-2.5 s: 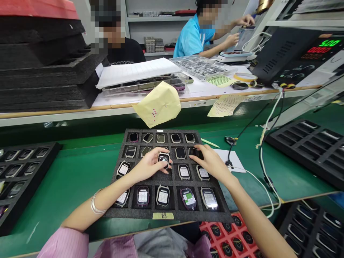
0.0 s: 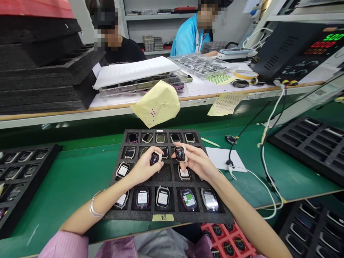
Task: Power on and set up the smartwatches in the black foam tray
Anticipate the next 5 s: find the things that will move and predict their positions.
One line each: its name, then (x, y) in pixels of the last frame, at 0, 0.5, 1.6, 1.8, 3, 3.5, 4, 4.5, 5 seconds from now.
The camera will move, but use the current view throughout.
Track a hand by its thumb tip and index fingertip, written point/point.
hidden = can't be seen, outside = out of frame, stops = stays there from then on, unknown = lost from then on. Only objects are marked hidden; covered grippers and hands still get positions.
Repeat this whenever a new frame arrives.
silver smartwatch: (155, 158) (156, 160) (154, 157) (153, 157) (161, 158) (157, 161) (158, 164) stops
left hand: (162, 163)/(163, 154) (162, 164)/(164, 154) (159, 161)/(162, 153) (160, 160)/(162, 150) (163, 161)/(166, 151) (162, 166)/(164, 157) (162, 168)/(164, 160) (165, 172)/(169, 163) (164, 169)/(168, 160)
right hand: (184, 151)/(175, 142) (184, 151)/(175, 142) (187, 151)/(180, 140) (188, 151)/(179, 141) (183, 156)/(178, 145) (183, 160)/(177, 147) (185, 160)/(177, 147) stops

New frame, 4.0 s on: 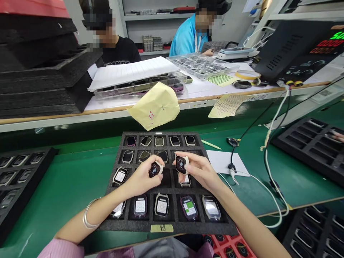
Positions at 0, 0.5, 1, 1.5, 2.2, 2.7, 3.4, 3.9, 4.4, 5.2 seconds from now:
silver smartwatch: (182, 165) (182, 162) (183, 163) (181, 165) (182, 165) (183, 164) (180, 163) (180, 163) (176, 160) (179, 166)
left hand: (160, 173)/(162, 165) (163, 178)/(167, 168) (162, 174)/(166, 165) (163, 172)/(166, 161) (163, 175)/(166, 167) (162, 172)/(164, 164) (166, 169)/(165, 154) (160, 165)/(165, 156) (166, 172)/(165, 160) (161, 174)/(164, 165)

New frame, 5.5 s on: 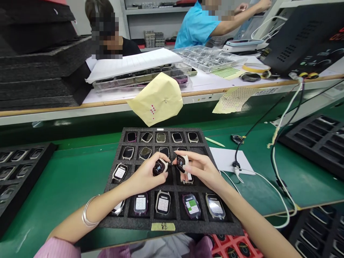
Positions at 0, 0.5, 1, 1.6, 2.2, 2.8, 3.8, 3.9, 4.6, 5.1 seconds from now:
silver smartwatch: (182, 163) (182, 165) (183, 164) (183, 164) (184, 163) (180, 163) (185, 164) (185, 163) (198, 153) hidden
left hand: (164, 174)/(168, 163) (162, 173)/(168, 164) (161, 171)/(166, 162) (162, 170)/(166, 160) (161, 171)/(165, 161) (166, 168)/(164, 152) (165, 167)/(169, 155) (166, 166)/(169, 155) (171, 165)/(170, 159) (168, 164)/(169, 157)
right hand: (183, 166)/(175, 151) (184, 168)/(175, 153) (185, 166)/(177, 151) (185, 166)/(176, 150) (187, 165)/(178, 150) (184, 163)/(173, 152) (182, 162)/(176, 148) (182, 164)/(176, 148) (195, 158)/(191, 145) (178, 152)/(181, 151)

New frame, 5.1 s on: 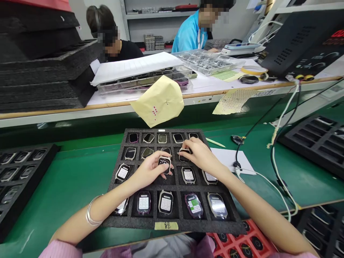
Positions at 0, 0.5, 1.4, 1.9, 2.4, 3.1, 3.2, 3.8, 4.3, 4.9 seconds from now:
silver smartwatch: (164, 165) (159, 159) (158, 160) (159, 165) (159, 165) (158, 163) (157, 163) (157, 162) (155, 161) (161, 159)
silver smartwatch: (184, 153) (178, 149) (178, 154) (179, 154) (178, 156) (178, 156) (179, 157) (181, 155) (183, 156) (183, 153)
left hand: (171, 163)/(171, 157) (169, 160)/(165, 152) (169, 164)/(166, 155) (165, 169)/(166, 162) (165, 169)/(165, 162) (165, 166)/(165, 159) (164, 167)/(164, 160) (165, 165)/(163, 158) (162, 164)/(161, 158) (163, 158)/(165, 150)
right hand: (180, 153)/(183, 152) (176, 144)/(172, 138) (183, 153)/(173, 142) (183, 154)/(173, 145) (181, 156)/(171, 146) (180, 156)/(171, 147) (181, 156)/(172, 147) (182, 155)/(174, 146) stops

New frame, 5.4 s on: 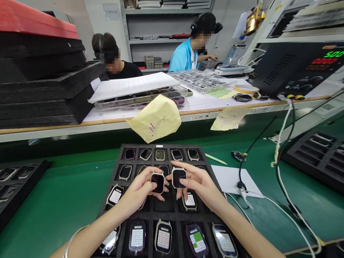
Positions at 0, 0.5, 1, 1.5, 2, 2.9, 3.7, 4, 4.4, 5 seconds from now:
silver smartwatch: (179, 178) (176, 178) (175, 180) (175, 182) (174, 182) (175, 182) (171, 181) (176, 178) (176, 180) (181, 174)
left hand: (158, 183)/(162, 173) (159, 190)/(160, 180) (158, 191)/(160, 182) (158, 192)/(160, 181) (157, 192)/(160, 182) (157, 189)/(158, 179) (161, 187)/(159, 171) (156, 184)/(160, 171) (156, 185)/(161, 173) (163, 184)/(162, 176)
right hand: (179, 178)/(171, 160) (177, 179)/(169, 165) (176, 181)/(167, 167) (176, 184)/(166, 167) (174, 186)/(165, 170) (176, 185)/(166, 168) (174, 182)/(165, 168) (176, 179)/(168, 162) (177, 181)/(169, 162) (178, 183)/(174, 162)

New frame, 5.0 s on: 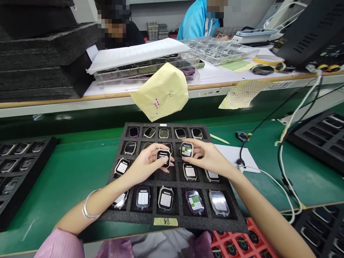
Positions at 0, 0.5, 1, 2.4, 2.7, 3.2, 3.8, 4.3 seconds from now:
silver smartwatch: (163, 158) (166, 161) (165, 191) stops
silver smartwatch: (168, 147) (168, 147) (160, 151) (218, 185) (161, 180) (136, 172) (135, 177) (134, 174)
silver smartwatch: (147, 147) (147, 147) (147, 147) (145, 162) (142, 158) (142, 163) (140, 163) (139, 160)
left hand: (169, 157)/(169, 150) (171, 165)/(171, 152) (151, 136)/(149, 134) (150, 153)/(153, 148) (154, 160)/(153, 151) (150, 165)/(152, 152) (149, 164)/(152, 152) (148, 162)/(151, 150)
right hand: (183, 158)/(180, 139) (171, 148)/(170, 145) (162, 153)/(164, 147) (175, 164)/(160, 139) (169, 163)/(156, 143) (166, 158)/(156, 144) stops

